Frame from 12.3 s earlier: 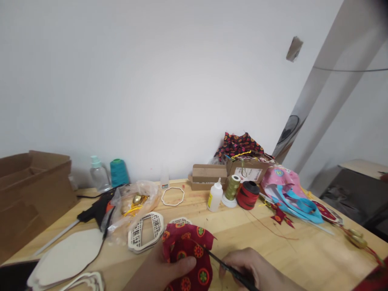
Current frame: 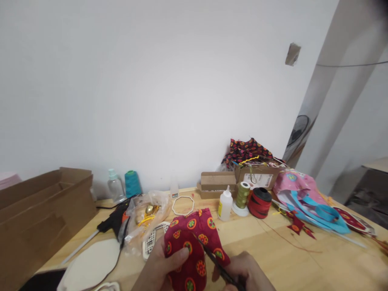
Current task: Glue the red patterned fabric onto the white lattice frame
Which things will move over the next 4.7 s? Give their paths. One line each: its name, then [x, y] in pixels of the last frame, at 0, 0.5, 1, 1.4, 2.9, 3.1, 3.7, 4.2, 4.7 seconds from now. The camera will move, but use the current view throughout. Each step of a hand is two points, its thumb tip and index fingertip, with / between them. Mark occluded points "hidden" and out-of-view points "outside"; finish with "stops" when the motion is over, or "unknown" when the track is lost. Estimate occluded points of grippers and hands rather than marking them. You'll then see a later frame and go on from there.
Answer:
black scissors: hidden hidden [228, 274] [227, 275] hidden hidden [220, 263] [227, 265] [232, 268]

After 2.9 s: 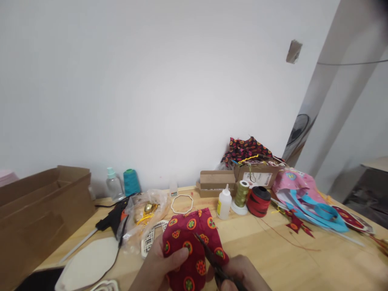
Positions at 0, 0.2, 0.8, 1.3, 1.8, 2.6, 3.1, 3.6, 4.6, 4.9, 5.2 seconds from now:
black scissors: hidden hidden [218, 262] [225, 264] [230, 267] [231, 266] [231, 264] [232, 263] [235, 269] [233, 268] [231, 267]
left hand: [193, 248]/[190, 234] [194, 246]/[191, 234] [193, 245]/[191, 230] [195, 250]/[193, 235] [196, 251]/[193, 234] [195, 252]/[191, 235] [195, 252]/[191, 235] [195, 254]/[192, 230] [196, 255]/[189, 224] [196, 258]/[192, 227] [194, 258]/[191, 225]

